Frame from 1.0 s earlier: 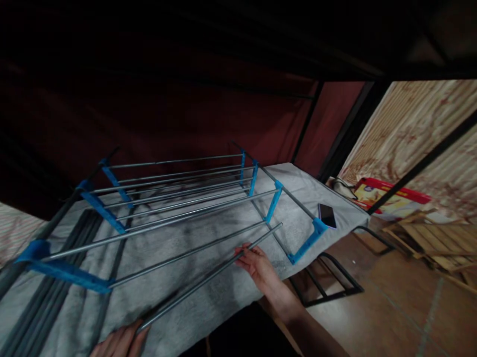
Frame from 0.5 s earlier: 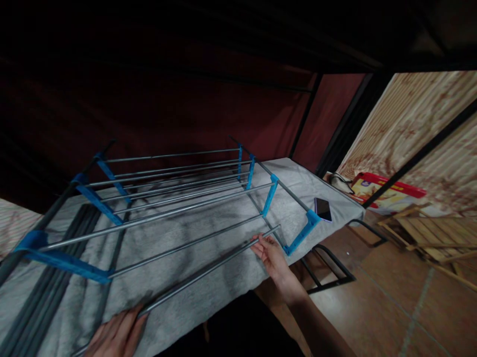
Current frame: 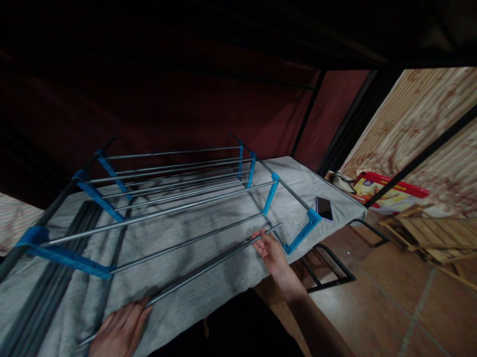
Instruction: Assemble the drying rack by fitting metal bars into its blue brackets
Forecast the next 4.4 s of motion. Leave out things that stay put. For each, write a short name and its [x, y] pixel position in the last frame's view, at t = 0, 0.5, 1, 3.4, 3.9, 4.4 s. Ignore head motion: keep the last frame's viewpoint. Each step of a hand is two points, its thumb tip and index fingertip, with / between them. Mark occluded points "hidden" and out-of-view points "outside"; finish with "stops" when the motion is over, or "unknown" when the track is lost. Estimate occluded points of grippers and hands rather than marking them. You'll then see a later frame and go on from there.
silver metal bar: [212, 264] [216, 267] [207, 278] [196, 282] [219, 255] hidden
left hand: [144, 322]/[151, 308] [143, 319]/[145, 312] [122, 327]/[124, 330] [110, 312]/[125, 313] [123, 308]/[129, 308] [153, 296]/[160, 296]
right hand: [260, 233]/[263, 234] [274, 229]/[277, 231] [269, 235]/[270, 234] unknown

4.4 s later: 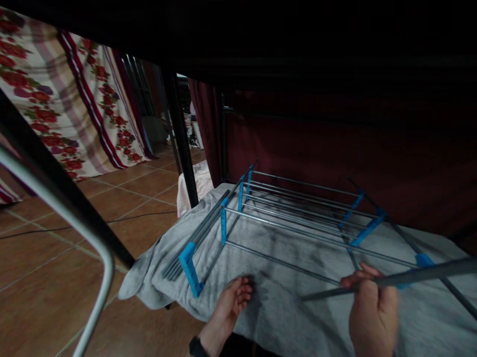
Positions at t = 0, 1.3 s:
left hand: [244, 278]/[247, 281] [226, 274]/[228, 280]

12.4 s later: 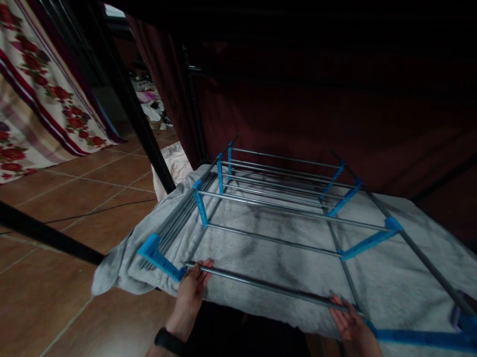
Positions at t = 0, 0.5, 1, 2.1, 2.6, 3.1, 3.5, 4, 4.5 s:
silver metal bar: [257, 283] [265, 280] [270, 281] [273, 267] [279, 268] stops
left hand: [200, 267]/[201, 264] [203, 268]/[206, 263] [203, 265]/[207, 261] [226, 258]/[227, 257] [242, 265]/[248, 258] [238, 264]/[248, 263] stops

